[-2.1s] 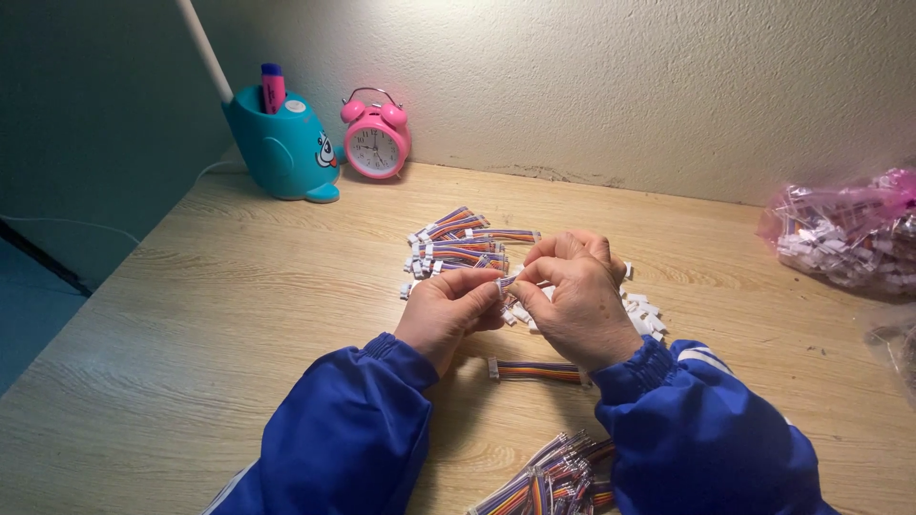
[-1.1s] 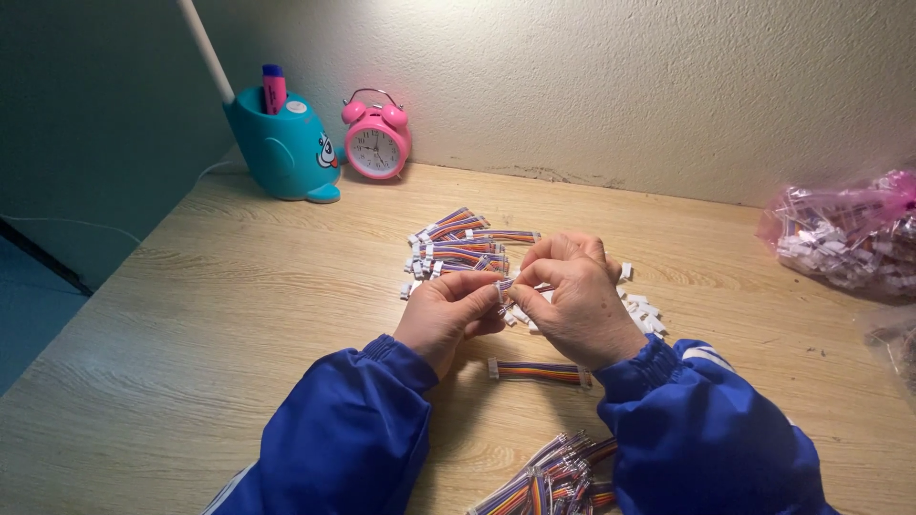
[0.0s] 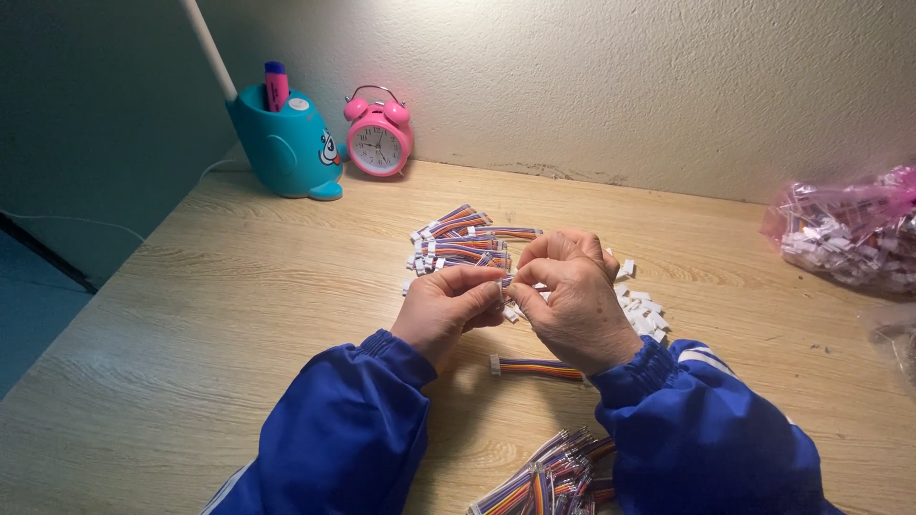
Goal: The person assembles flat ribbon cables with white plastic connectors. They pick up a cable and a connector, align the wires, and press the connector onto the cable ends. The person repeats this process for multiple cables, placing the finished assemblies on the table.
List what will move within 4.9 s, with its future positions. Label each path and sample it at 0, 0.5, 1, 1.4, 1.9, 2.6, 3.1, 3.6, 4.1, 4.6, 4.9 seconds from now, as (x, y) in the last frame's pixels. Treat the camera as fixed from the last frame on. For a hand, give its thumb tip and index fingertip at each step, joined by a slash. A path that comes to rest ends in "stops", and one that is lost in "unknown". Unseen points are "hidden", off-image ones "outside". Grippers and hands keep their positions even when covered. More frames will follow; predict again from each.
left hand: (501, 286)/(502, 271) (498, 279)/(502, 267) (492, 273)/(499, 279) (496, 274)/(499, 281) (490, 269)/(495, 272) (509, 285)/(508, 284) (505, 285)/(507, 286) stops
right hand: (511, 288)/(519, 297) (507, 285)/(517, 293) (505, 285)/(516, 293) (503, 286)/(507, 297) (511, 282)/(514, 269) (520, 302)/(521, 310) (513, 299)/(521, 311) (508, 300)/(514, 308) (512, 300)/(519, 309) (507, 302)/(514, 312) (503, 300)/(510, 309)

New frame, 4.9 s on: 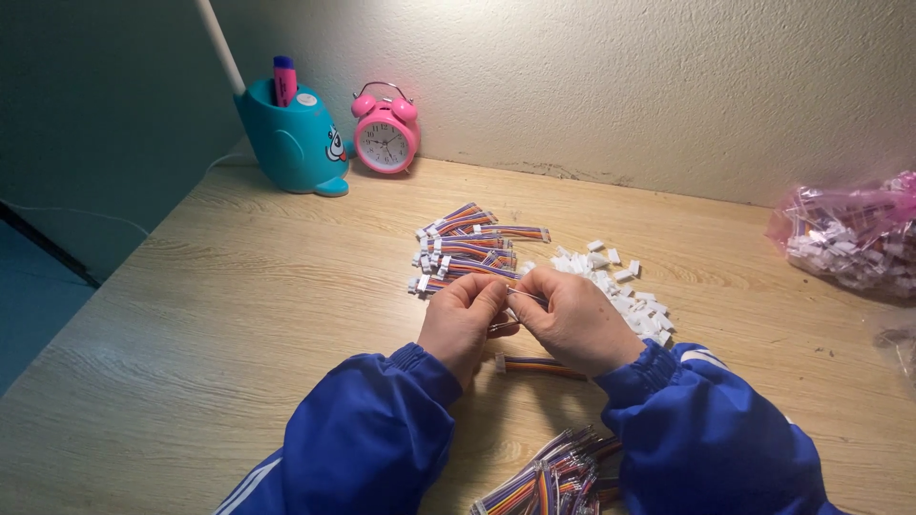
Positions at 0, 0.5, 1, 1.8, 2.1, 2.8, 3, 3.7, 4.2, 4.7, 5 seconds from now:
multicolored ribbon cable with white connector: (525, 295) (520, 288) (512, 269) (521, 272) (528, 262) (558, 316) (556, 320) (555, 340) (552, 355) (553, 348) (540, 334)
left hand: (505, 282)/(512, 286) (510, 278)/(512, 280) (473, 255)/(481, 257) (487, 261)/(486, 258) (468, 249)/(485, 269) (523, 325)/(518, 331) (523, 329)/(516, 336) (543, 341)/(536, 343) (544, 353)/(540, 355) (534, 337)/(527, 335) (514, 321)/(516, 315)
right hand: (508, 298)/(515, 308) (516, 288)/(517, 301) (546, 266)/(543, 279) (553, 262)/(552, 284) (570, 255)/(565, 275) (596, 310)/(593, 329) (596, 315)/(593, 332) (551, 346)/(552, 353) (547, 358)/(552, 361) (556, 350)/(559, 352) (539, 348)/(545, 352)

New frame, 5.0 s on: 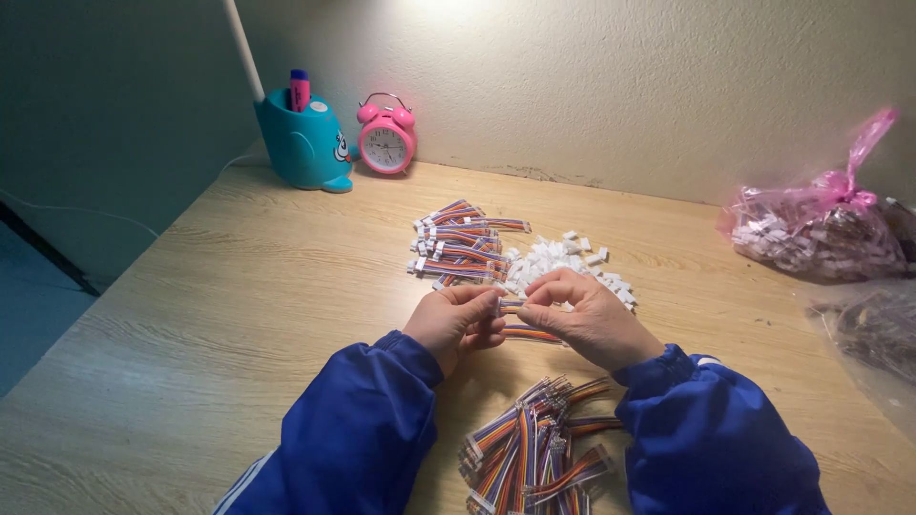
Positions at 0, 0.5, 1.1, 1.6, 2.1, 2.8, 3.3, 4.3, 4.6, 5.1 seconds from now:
multicolored ribbon cable with white connector: (521, 303) (505, 260) stops
left hand: (499, 294)/(501, 292) (479, 257)/(481, 247) (478, 260)/(482, 250) (477, 260)/(483, 253) (477, 261)/(483, 251) (478, 260)/(483, 251) (480, 260)/(484, 252) stops
right hand: (520, 311)/(526, 316) (489, 265)/(495, 273) (504, 272)/(506, 276) (505, 273)/(509, 278) (505, 270)/(508, 277) stops

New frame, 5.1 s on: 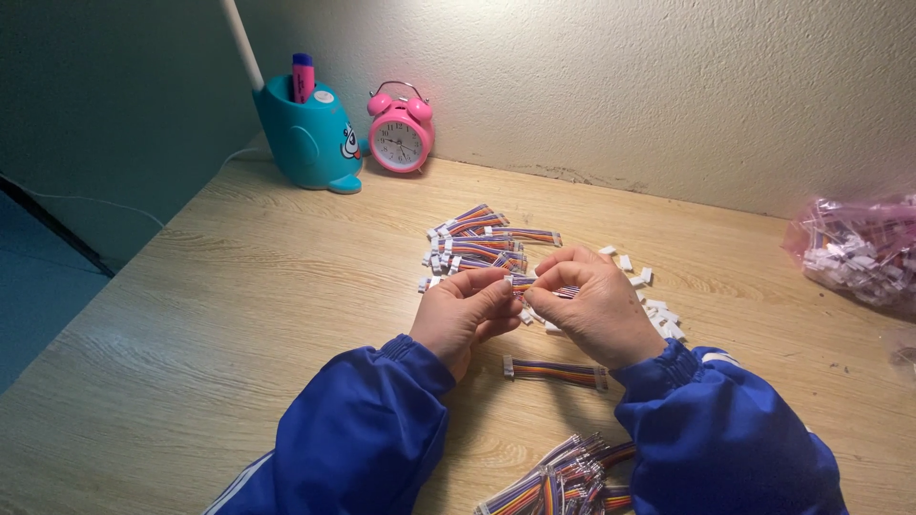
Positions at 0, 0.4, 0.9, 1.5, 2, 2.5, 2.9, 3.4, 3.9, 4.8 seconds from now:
multicolored ribbon cable with white connector: (538, 286) (539, 285) (538, 285) (535, 280) (533, 275) (522, 281) (518, 283) (520, 283) (535, 273) (539, 294)
left hand: (509, 282)/(506, 275) (507, 282)/(506, 274) (509, 282)/(508, 273) (502, 277)/(501, 270) (497, 271)/(499, 270) (503, 274)/(504, 275) (505, 276)/(504, 277) (508, 280)/(507, 279) (492, 271)/(490, 262) (518, 290)/(517, 276)
right hand: (523, 295)/(535, 298) (523, 298)/(533, 299) (523, 294)/(530, 297) (516, 292)/(524, 284) (521, 282)/(524, 286) (517, 285)/(523, 291) (519, 282)/(524, 294) (513, 286)/(526, 298) (527, 279)/(550, 246) (523, 304)/(530, 315)

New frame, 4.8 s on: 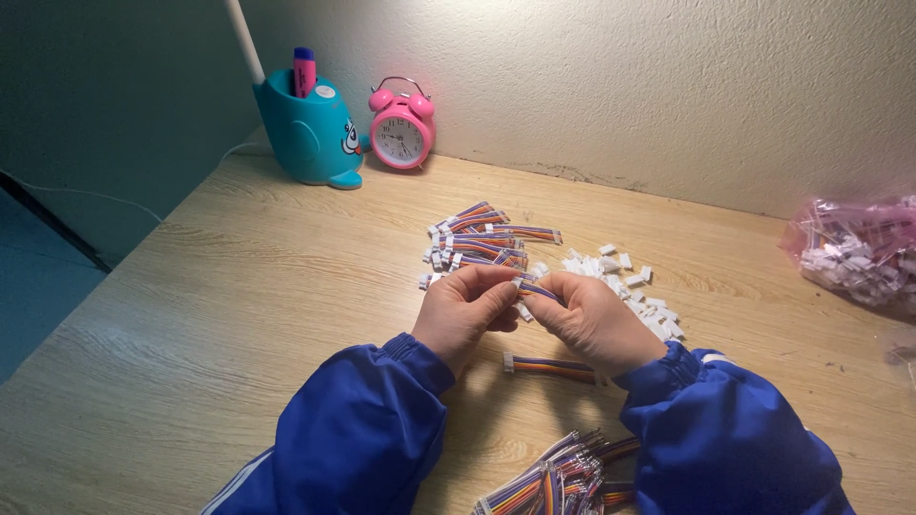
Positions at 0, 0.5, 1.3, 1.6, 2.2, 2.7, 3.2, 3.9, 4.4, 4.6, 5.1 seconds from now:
multicolored ribbon cable with white connector: (538, 290) (537, 291) (539, 292) (539, 292) (536, 288) (533, 273) (532, 269) (538, 272) stops
left hand: (518, 286)/(516, 273) (516, 286)/(512, 275) (513, 288)/(515, 278) (514, 287)/(514, 278) (510, 282)/(511, 272) (478, 256)/(487, 253) (499, 272)/(496, 271) (500, 276)/(499, 276) stops
right hand: (522, 300)/(530, 312) (519, 300)/(522, 307) (513, 305)/(523, 305) (514, 306)/(522, 307) (509, 303)/(519, 302) (548, 289)/(550, 287) (565, 254)/(564, 253) (573, 252)/(570, 255) (590, 237)/(586, 249) (589, 240)/(585, 255) (605, 227)/(577, 257)

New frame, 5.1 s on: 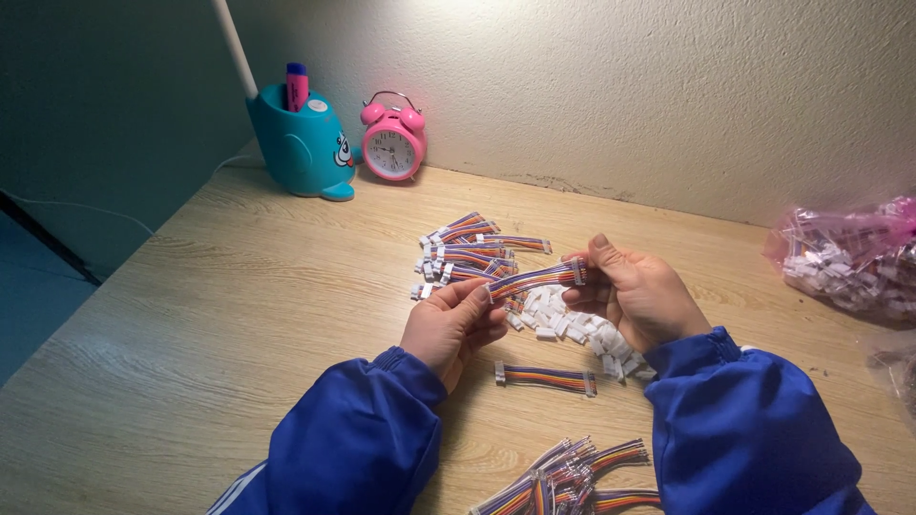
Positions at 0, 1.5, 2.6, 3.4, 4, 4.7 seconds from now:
multicolored ribbon cable with white connector: (535, 279) (547, 311) (561, 368) (559, 377) (555, 330) (469, 304)
left hand: (486, 289)/(490, 284) (519, 310)/(521, 302) (528, 344)/(532, 330) (540, 372)/(537, 351) (508, 313)/(510, 304) (522, 421)/(525, 402)
right hand: (593, 236)/(566, 266) (548, 303)/(554, 274) (588, 384)/(587, 402) (589, 386)/(588, 393) (615, 364)/(606, 354) (602, 437)/(592, 427)

